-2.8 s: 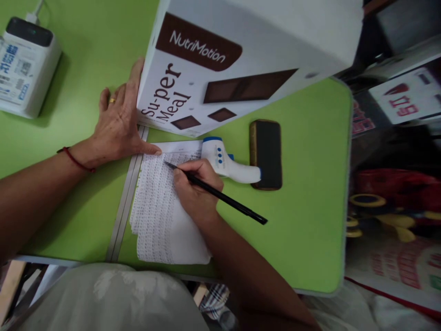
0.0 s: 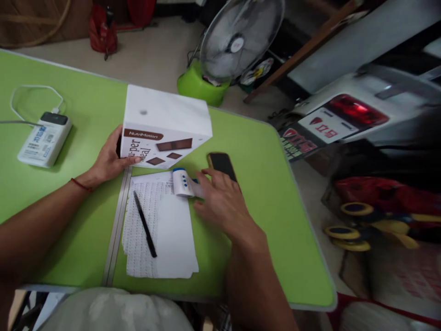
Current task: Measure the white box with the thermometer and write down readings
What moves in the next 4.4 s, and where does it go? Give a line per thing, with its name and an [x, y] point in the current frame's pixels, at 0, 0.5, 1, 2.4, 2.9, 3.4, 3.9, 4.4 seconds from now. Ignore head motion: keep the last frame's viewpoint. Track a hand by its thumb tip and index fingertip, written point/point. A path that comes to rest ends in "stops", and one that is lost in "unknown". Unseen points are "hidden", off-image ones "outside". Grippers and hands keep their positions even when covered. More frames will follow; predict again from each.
black pen: [145, 224] [145, 224] [145, 224] [145, 224] [145, 224] [145, 224] [148, 221] [168, 193]
white and blue infrared thermometer: [189, 186] [222, 178] [179, 176] [180, 177] [184, 191] [198, 187] [204, 189] [204, 189]
white NutriMotion box: [164, 129] [160, 139] [161, 144] [165, 143] [168, 135] [171, 130] [185, 127] [185, 127]
left hand: [145, 161]/[135, 138] [143, 160]/[130, 145] [145, 166]/[134, 148] [143, 173]/[136, 146] [142, 167]/[132, 137] [147, 169]/[138, 145] [147, 184]/[135, 144] [148, 190]/[135, 144]
right hand: [197, 196]/[187, 175] [195, 201]/[198, 182] [164, 185]/[162, 189] [169, 189]/[163, 190] [187, 202]/[180, 184] [204, 191]/[199, 177] [144, 221]/[144, 217] [165, 202]/[168, 181]

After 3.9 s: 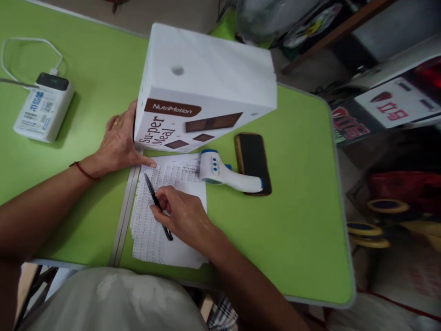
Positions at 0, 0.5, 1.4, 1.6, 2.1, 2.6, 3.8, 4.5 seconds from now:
black pen: [158, 207] [189, 178] [211, 191] [208, 191] [211, 191] stops
right hand: [152, 205]/[153, 201] [180, 187]/[186, 163] [181, 179]/[181, 181] [180, 178]/[179, 181] [181, 179]/[181, 182] stops

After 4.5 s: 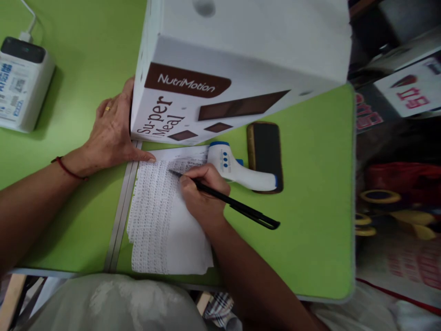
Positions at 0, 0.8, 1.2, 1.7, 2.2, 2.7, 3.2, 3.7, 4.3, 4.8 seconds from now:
left hand: [156, 166]/[148, 95] [157, 164]/[149, 97] [156, 165]/[146, 99] [157, 163]/[147, 99] [159, 160]/[145, 97] [161, 160]/[145, 99] [159, 165]/[145, 98] [158, 163]/[147, 96] [161, 168]/[143, 102] [159, 169]/[147, 105]
right hand: [184, 178]/[186, 183] [188, 174]/[189, 173] [180, 178]/[180, 183] [176, 181]/[177, 184] [179, 180]/[181, 185] [184, 179]/[186, 184] [179, 180]/[180, 185] [177, 181]/[179, 186] stops

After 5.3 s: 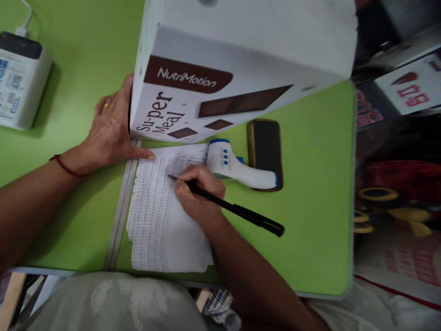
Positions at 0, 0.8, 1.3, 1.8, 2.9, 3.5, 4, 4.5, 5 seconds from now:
black pen: [226, 204] [226, 204] [212, 210] [162, 215] stops
white and blue infrared thermometer: [237, 168] [237, 168] [237, 168] [224, 161] [239, 159] [234, 162] [230, 163] [199, 173] [221, 156]
white NutriMotion box: [235, 61] [235, 61] [235, 61] [209, 62] [207, 94] [210, 95] [211, 95] [206, 66] [224, 49]
left hand: [158, 167]/[147, 101] [158, 167]/[147, 102] [159, 165]/[147, 102] [157, 137]/[142, 86] [159, 146]/[152, 106] [160, 148]/[153, 105] [159, 149]/[151, 105] [153, 135]/[139, 90] [154, 125]/[144, 82]
right hand: [179, 182]/[182, 187] [177, 184]/[180, 189] [173, 181]/[171, 187] [225, 175]/[220, 146] [200, 188]/[187, 162] [198, 184]/[190, 168] [195, 186]/[187, 170] [193, 189]/[187, 163] [217, 167]/[219, 153]

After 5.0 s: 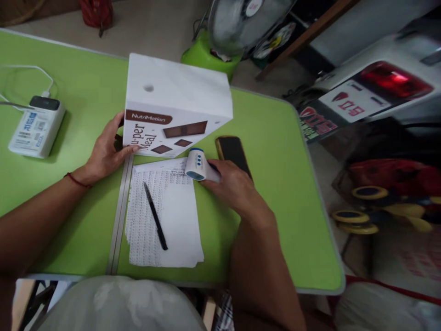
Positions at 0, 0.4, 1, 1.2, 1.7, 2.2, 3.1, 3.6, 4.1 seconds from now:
black pen: [156, 216] [156, 216] [195, 202] [202, 195] [206, 194] [201, 193] stops
left hand: [142, 149]/[134, 121] [148, 172]/[134, 117] [148, 184]/[136, 122] stops
right hand: [201, 178]/[201, 166] [157, 202]/[163, 198] [170, 184]/[172, 180] [178, 175]/[170, 174] [176, 179]/[177, 181] [173, 180]/[172, 183] stops

